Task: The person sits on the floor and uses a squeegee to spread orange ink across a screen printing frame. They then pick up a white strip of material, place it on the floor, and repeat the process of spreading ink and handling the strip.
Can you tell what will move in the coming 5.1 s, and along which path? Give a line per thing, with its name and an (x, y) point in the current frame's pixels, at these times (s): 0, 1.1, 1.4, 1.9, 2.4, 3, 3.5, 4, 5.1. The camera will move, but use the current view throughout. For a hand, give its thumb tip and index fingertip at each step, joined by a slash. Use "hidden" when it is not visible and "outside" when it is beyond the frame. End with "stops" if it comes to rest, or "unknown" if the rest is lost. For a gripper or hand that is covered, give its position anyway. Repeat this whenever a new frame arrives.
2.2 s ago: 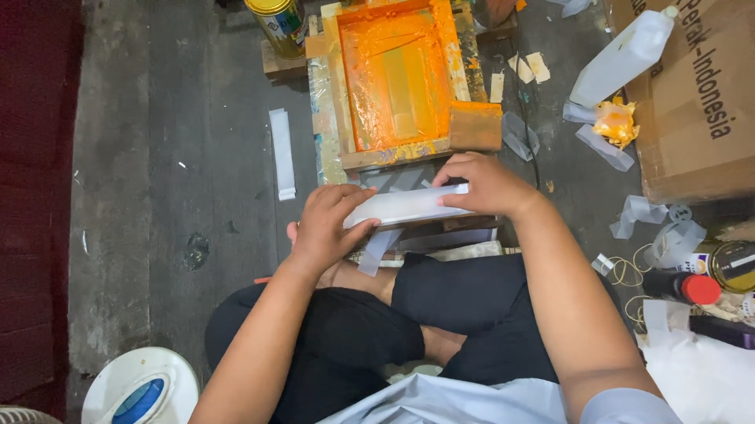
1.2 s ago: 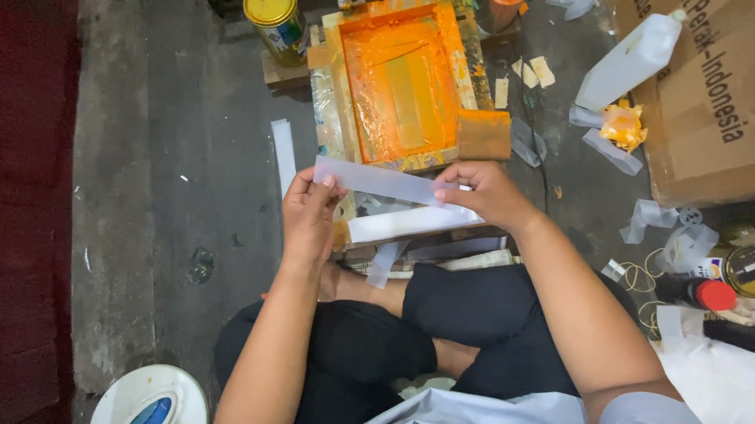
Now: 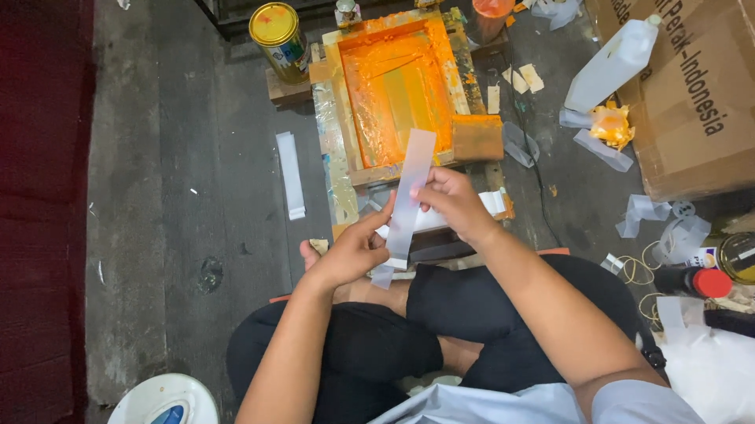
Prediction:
translucent white strip: (409, 194) (418, 203) (429, 186) (421, 172) (418, 178) (424, 187) (398, 189) (394, 182) (393, 172)
wooden screen printing frame with orange ink: (395, 97) (395, 97) (395, 97) (395, 97) (395, 97) (395, 97) (395, 97) (398, 91) (392, 44)
wooden squeegee with orange edge: (478, 138) (478, 138) (478, 138) (478, 138) (478, 138) (478, 138) (478, 138) (478, 130) (490, 33)
left hand: (381, 253)/(392, 200) (387, 223)/(385, 233) (389, 237)/(385, 212) (389, 227)/(384, 209) (391, 230)/(386, 210) (388, 237)/(386, 215) (389, 229)/(386, 209) (385, 221)/(377, 198) (391, 212)/(384, 195)
right hand: (410, 191)/(412, 192) (467, 145)/(462, 140) (494, 132)/(451, 126) (408, 197)/(409, 182) (393, 213)/(396, 197) (456, 157)/(461, 138) (446, 181)/(454, 122) (461, 175)/(450, 119) (458, 75)/(471, 38)

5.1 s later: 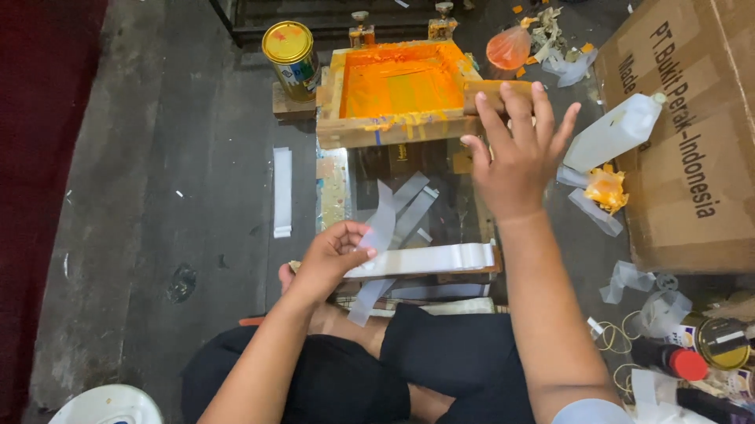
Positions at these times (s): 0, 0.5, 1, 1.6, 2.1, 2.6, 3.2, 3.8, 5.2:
translucent white strip: (382, 220) (407, 170) (403, 167) (403, 167) (405, 173) (405, 173) (405, 173) hidden hidden
wooden screen printing frame with orange ink: (399, 91) (398, 87) (398, 90) (398, 91) (401, 96) (402, 105) (402, 124) (397, 132) (397, 132)
wooden squeegee with orange edge: (497, 98) (497, 94) (497, 97) (496, 100) (493, 110) (483, 131) (473, 171) (465, 175) (398, 146)
left hand: (376, 253)/(371, 233) (405, 211)/(403, 203) (416, 230)/(409, 217) (419, 234)/(412, 208) (414, 206)/(406, 203) (360, 170)/(307, 133) (374, 208)/(337, 167) (373, 222)/(339, 176) (374, 220)/(337, 174)
right hand: (461, 131)/(478, 97) (462, 128)/(479, 93) (460, 132)/(477, 96) (464, 133)/(476, 102) (465, 149)/(481, 112) (460, 168)/(486, 120) (454, 206)/(455, 152) (469, 186)/(451, 163) (407, 150)/(390, 146)

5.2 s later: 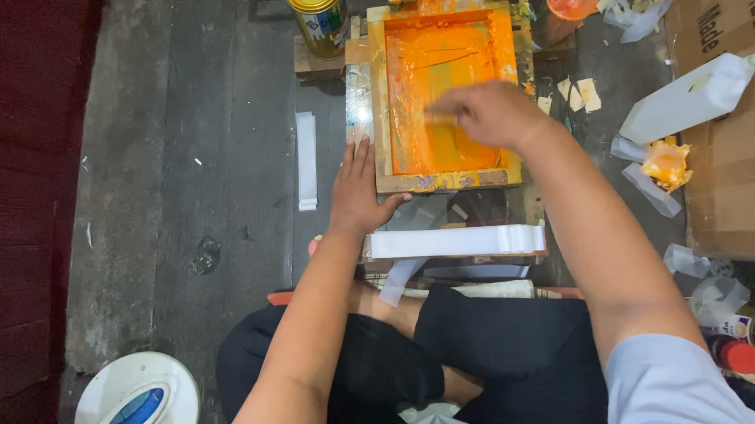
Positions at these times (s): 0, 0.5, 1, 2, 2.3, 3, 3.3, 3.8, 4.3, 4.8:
wooden squeegee with orange edge: (449, 114) (446, 119) (447, 115) (450, 116) (448, 85) (443, 91) (443, 86) (449, 163) (442, 93) (447, 167)
right hand: (458, 119)/(436, 113) (446, 131)/(430, 114) (448, 117)/(425, 115) (460, 117)/(426, 111) (454, 100)/(427, 74) (455, 103)/(425, 83) (448, 103)/(425, 78) (458, 173)/(432, 166) (451, 112)/(422, 86) (456, 175)/(426, 167)

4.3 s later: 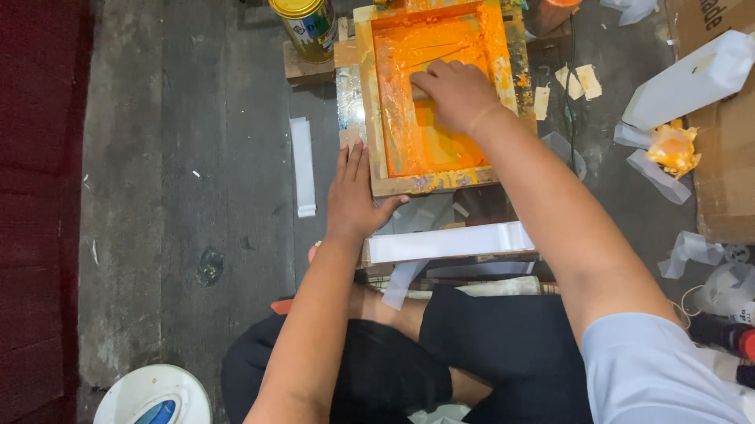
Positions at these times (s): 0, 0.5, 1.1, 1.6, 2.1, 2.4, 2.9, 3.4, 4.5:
wooden squeegee with orange edge: (435, 90) (443, 165) (436, 93) (442, 161) (439, 75) (440, 100) (442, 148) (439, 112) (522, 139)
right hand: (445, 108)/(414, 84) (453, 173)/(422, 166) (446, 106)/(417, 86) (450, 172)/(424, 159) (448, 91)/(420, 67) (449, 114)/(419, 86) (460, 155)/(420, 142) (448, 129)/(417, 100) (499, 184)/(499, 157)

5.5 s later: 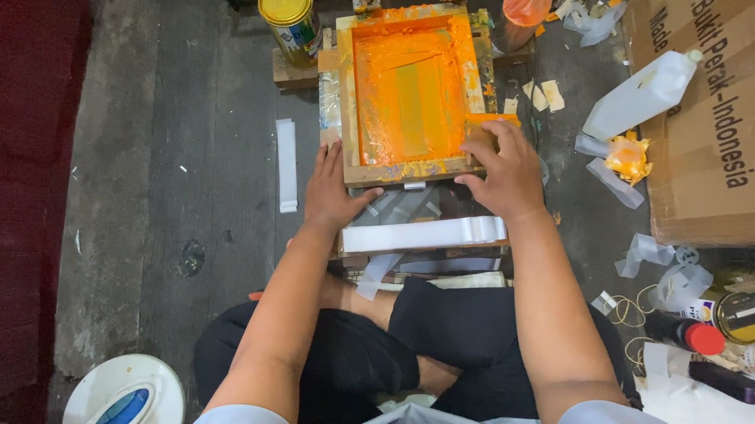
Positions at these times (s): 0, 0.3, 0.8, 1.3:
translucent white strip: (414, 184) (414, 184) (414, 184) (430, 145)
wooden screen printing frame with orange ink: (410, 94) (407, 81) (415, 56) (414, 58)
wooden squeegee with orange edge: (491, 133) (516, 109) (538, 66) (535, 69)
left hand: (382, 194)/(344, 147) (380, 191)/(347, 146) (366, 179)/(345, 146) (410, 191)/(417, 169)
right hand: (463, 174)/(465, 147) (471, 147)/(490, 127) (475, 99)/(516, 80) (475, 105)/(520, 83)

